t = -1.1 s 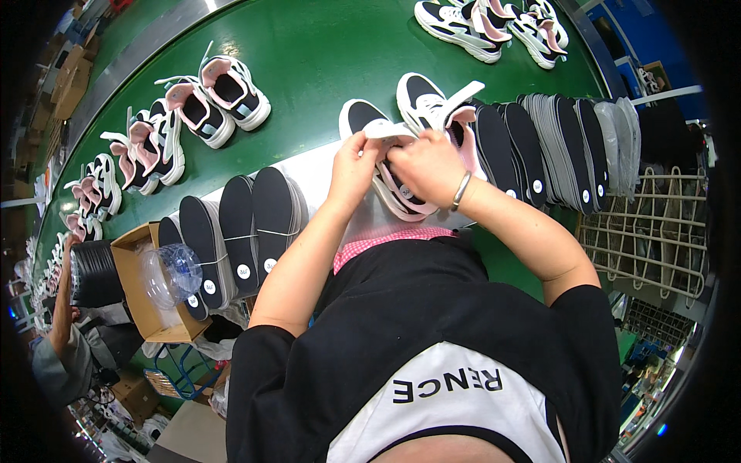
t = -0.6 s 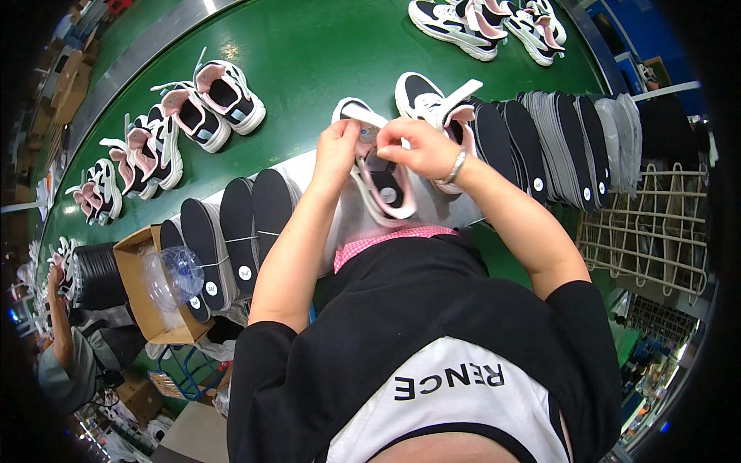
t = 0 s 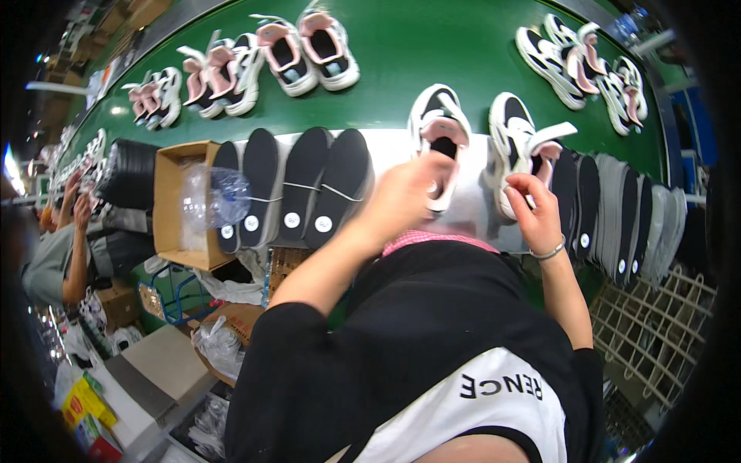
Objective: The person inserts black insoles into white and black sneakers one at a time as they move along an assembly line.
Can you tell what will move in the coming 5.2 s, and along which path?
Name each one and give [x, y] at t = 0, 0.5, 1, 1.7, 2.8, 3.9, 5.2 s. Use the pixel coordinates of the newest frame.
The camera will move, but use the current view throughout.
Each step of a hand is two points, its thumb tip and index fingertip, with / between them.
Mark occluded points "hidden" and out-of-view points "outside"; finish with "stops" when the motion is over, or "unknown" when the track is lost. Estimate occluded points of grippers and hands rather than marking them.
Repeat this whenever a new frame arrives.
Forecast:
white and black sneaker: [438, 145] [439, 148] [447, 145] [413, 141] [423, 138] stops
white and black sneaker: [521, 150] [521, 150] [521, 150] [523, 153] [519, 169] [516, 164] [527, 167]
black insole: [442, 153] [441, 162] [441, 151] [414, 157] stops
black insole: hidden hidden hidden hidden [596, 203] [527, 176] [533, 184]
left hand: [441, 181]/[448, 169] [232, 159]/[214, 146] [429, 154]/[426, 142] [401, 152]/[394, 143] [528, 143]/[520, 142] [525, 151]/[518, 145] [526, 153]/[519, 147]
right hand: [511, 191]/[511, 184] [450, 203]/[440, 192] [447, 184]/[446, 174] [536, 197]/[543, 184] [599, 200]/[596, 206] [529, 200]/[529, 198] [538, 220]/[535, 217]

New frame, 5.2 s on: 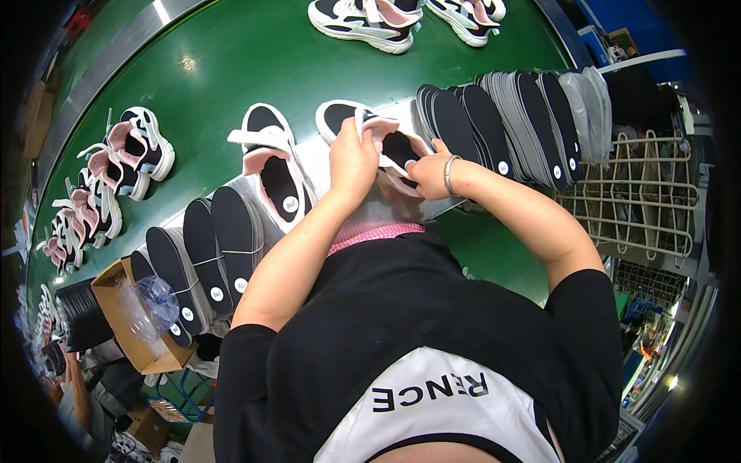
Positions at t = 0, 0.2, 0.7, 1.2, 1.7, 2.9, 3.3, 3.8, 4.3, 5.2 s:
white and black sneaker: [276, 166] [276, 166] [276, 166] [276, 166] [276, 166] [290, 154] [300, 136] [307, 130] [313, 127] [186, 98]
white and black sneaker: [377, 145] [379, 152] [379, 144] [380, 142] [378, 142] [373, 152] [366, 140] [367, 134] [372, 135] [240, 65]
black insole: [280, 188] [280, 188] [280, 188] [280, 188] [280, 188] [289, 176] [310, 153] [318, 146] [321, 144] hidden
black insole: [399, 154] [400, 166] [401, 152] [399, 149] [398, 146] [389, 166] [380, 158] [379, 148] [384, 151] [238, 72]
left hand: [368, 131]/[360, 128] [357, 148]/[352, 143] [371, 133]/[366, 129] [377, 139]/[371, 130] [376, 136]/[370, 131] [315, 179]/[270, 149] [369, 152]/[324, 114] [364, 151]/[332, 110] [365, 149]/[335, 108] [270, 93]/[248, 71]
right hand: [420, 189]/[418, 184] [429, 137]/[420, 127] [420, 188]/[416, 181] [401, 171]/[399, 166] [393, 168]/[400, 163] [419, 183]/[415, 158] [402, 174]/[402, 150] [408, 195]/[375, 166] [414, 192]/[404, 187] [400, 59]/[394, 35]

